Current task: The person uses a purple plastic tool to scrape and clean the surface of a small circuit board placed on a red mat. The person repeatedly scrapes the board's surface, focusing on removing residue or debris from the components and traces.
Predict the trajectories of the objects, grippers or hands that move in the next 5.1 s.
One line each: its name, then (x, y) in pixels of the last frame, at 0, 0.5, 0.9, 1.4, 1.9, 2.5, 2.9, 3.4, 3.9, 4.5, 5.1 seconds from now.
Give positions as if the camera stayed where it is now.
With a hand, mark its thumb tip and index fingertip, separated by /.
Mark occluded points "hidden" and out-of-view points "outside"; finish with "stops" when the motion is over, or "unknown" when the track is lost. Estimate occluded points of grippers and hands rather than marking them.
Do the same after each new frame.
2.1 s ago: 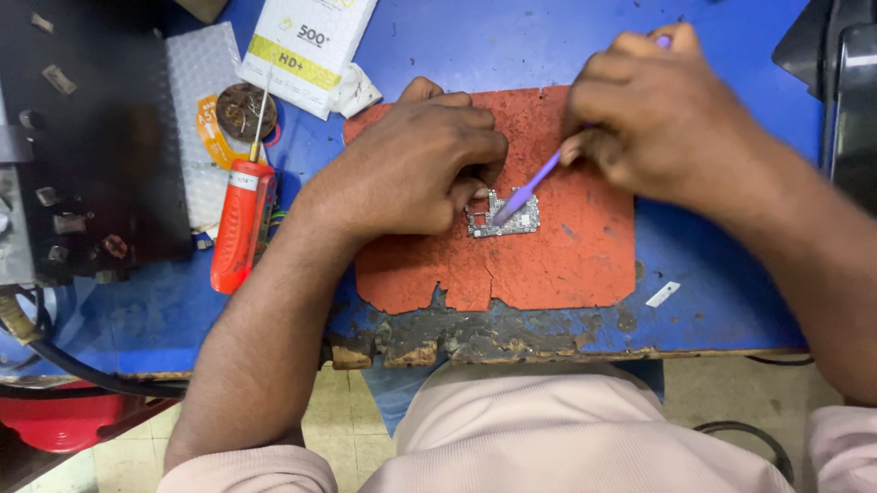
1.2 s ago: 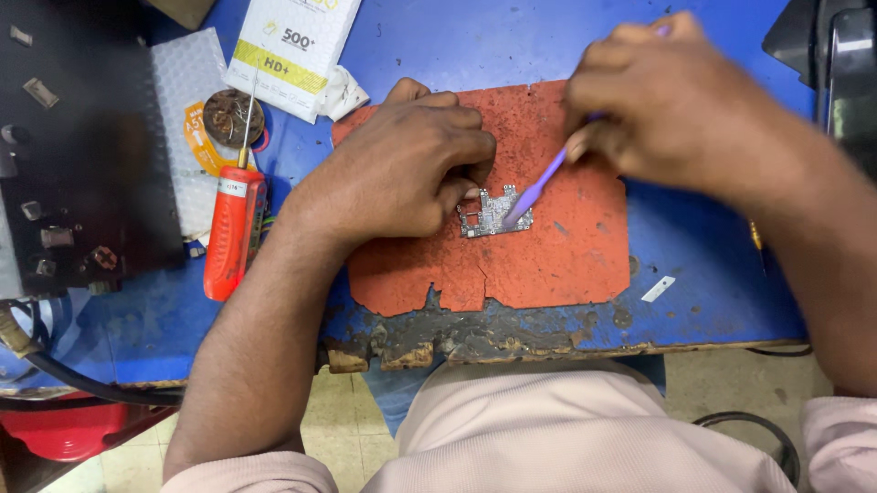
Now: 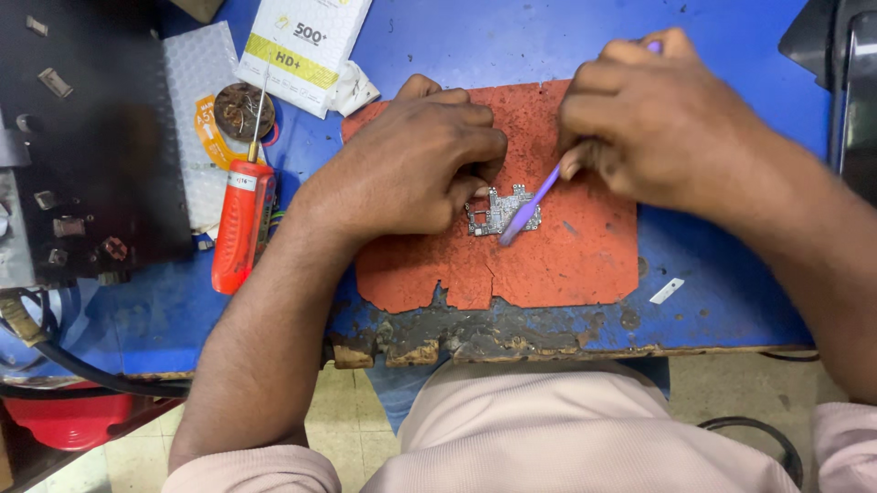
purple plastic toothbrush: (544, 188) (556, 158) (538, 168) (532, 183) (541, 164) (552, 163) (548, 165) (532, 188) (544, 172) (559, 165) (550, 177)
right hand: (584, 155)/(589, 141) (577, 143)/(586, 125) (563, 154)/(573, 132) (562, 162)/(573, 141) (563, 151)/(580, 126) (574, 150)/(583, 128) (573, 149)/(586, 128) (561, 170)/(575, 150) (572, 156)/(584, 134) (577, 152)/(588, 132) (580, 159)/(586, 138)

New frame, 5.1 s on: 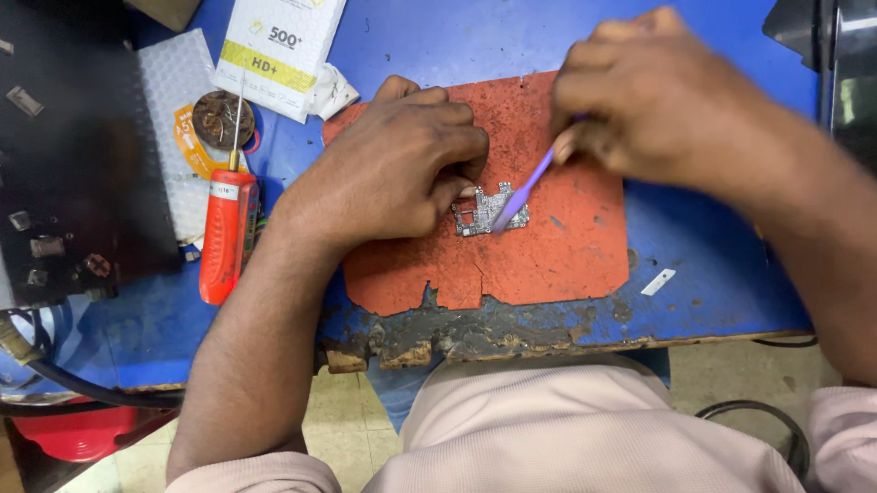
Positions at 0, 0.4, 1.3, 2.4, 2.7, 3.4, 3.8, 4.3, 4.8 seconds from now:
purple plastic toothbrush: (539, 170) (544, 168) (524, 178) (530, 169) (522, 179) (523, 181) (538, 169) (535, 156) (527, 176)

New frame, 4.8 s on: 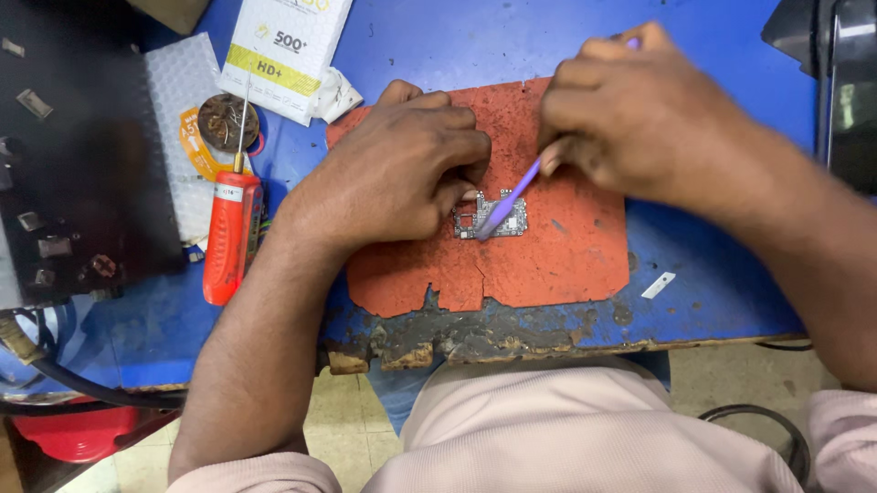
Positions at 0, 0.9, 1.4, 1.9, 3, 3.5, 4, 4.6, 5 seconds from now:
purple plastic toothbrush: (526, 179) (531, 170) (524, 185) (539, 158) (509, 198) (543, 165) (523, 198) (526, 191) (529, 182)
left hand: (454, 190)/(461, 180) (454, 193)/(461, 181) (453, 193)/(459, 181) (452, 193)/(459, 183) (450, 192)/(458, 184) (449, 198)/(449, 197) stops
right hand: (559, 159)/(564, 138) (559, 151)/(563, 132) (559, 163)/(564, 141) (561, 145)/(571, 122) (545, 171)/(553, 152) (565, 150)/(571, 131) (559, 173)/(565, 154) (563, 162)/(567, 143) (564, 163)/(573, 140)

